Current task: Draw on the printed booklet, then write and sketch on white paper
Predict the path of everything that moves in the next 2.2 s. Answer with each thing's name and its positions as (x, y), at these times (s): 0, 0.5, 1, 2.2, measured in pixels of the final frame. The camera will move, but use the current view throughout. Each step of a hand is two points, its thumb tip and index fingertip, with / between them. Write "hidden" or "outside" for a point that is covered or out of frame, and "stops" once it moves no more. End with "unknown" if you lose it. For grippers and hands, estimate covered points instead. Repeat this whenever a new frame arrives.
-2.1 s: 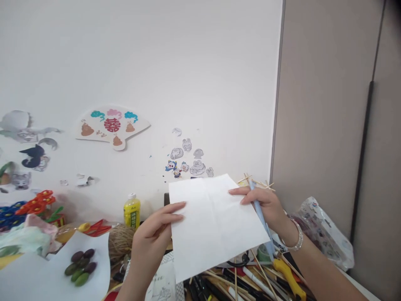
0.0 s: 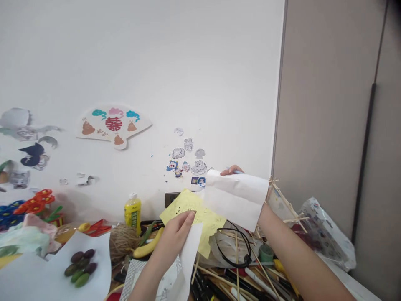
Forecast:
light blue pen: hidden (253, 182) (327, 250) outside
white square paper sheet: (187, 259) (193, 286) outside hidden
creased white paper sheet: (235, 199) (259, 244) outside outside
left hand: (194, 212)/(198, 219) (225, 241)/(218, 257) outside outside
right hand: (238, 179)/(232, 175) (272, 199)/(250, 187) (298, 260)/(283, 245) outside

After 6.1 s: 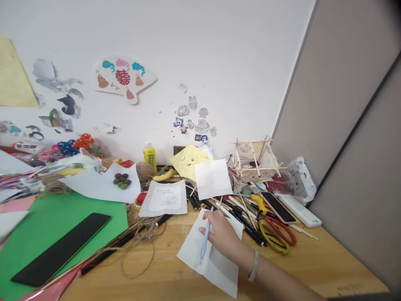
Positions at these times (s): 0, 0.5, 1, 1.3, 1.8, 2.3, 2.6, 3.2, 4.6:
light blue pen: (206, 237) (219, 255) (225, 252) (229, 248) (215, 206) (217, 207) (215, 217) (217, 222) (220, 229)
creased white paper sheet: (211, 249) (215, 246) (217, 249) (218, 249) (220, 255) (219, 256) (215, 249) (220, 256) hidden
right hand: (203, 226)/(202, 218) (211, 263)/(204, 240) (217, 251)/(209, 238) (217, 249)/(209, 235) (201, 205)/(200, 208) (201, 211)/(201, 212) (198, 221)/(209, 231) (199, 226)/(202, 232) (202, 231)/(209, 238)

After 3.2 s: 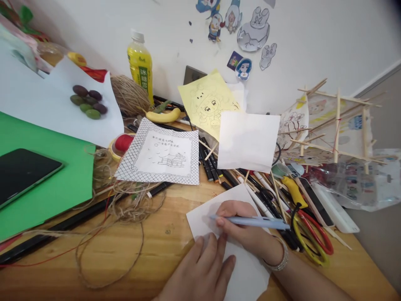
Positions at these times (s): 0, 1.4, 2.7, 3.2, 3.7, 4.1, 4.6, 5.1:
right hand: (217, 217)/(221, 226) (216, 218)/(228, 233) (220, 213)/(229, 228) (217, 217)/(232, 236) (220, 218)/(232, 232) stops

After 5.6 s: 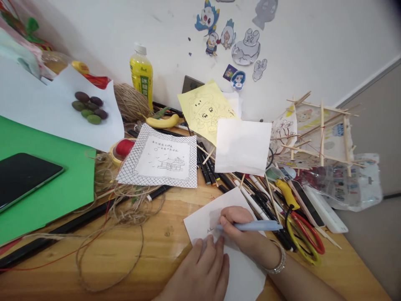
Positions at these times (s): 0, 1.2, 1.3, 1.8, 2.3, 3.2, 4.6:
left hand: (228, 293)/(228, 256) (231, 299)/(227, 256) (230, 300)/(227, 255) (231, 300)/(227, 256) outside/(227, 256) (228, 275)/(226, 259) (229, 296)/(228, 260)

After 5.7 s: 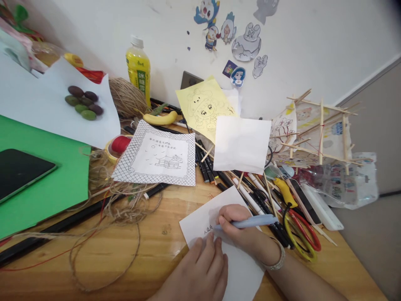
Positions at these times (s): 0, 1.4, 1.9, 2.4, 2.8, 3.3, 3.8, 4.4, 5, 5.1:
left hand: (224, 296)/(226, 256) (226, 277)/(219, 266) (226, 275)/(220, 265) (226, 277)/(219, 265) (226, 278)/(219, 266) (225, 277)/(220, 266) (223, 274)/(221, 260) (224, 276)/(222, 263) stops

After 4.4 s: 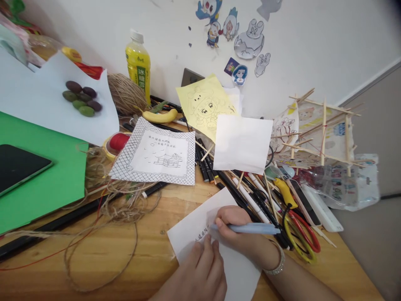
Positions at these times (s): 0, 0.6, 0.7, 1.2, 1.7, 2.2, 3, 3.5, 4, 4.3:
light blue pen: (246, 228) (245, 226) (245, 226) (246, 224) (249, 221) (243, 227) (243, 225) stops
left hand: (222, 277)/(220, 264) (223, 278)/(220, 263) (223, 279)/(220, 263) (224, 279)/(221, 264) (224, 276)/(215, 272) (220, 277)/(221, 260) stops

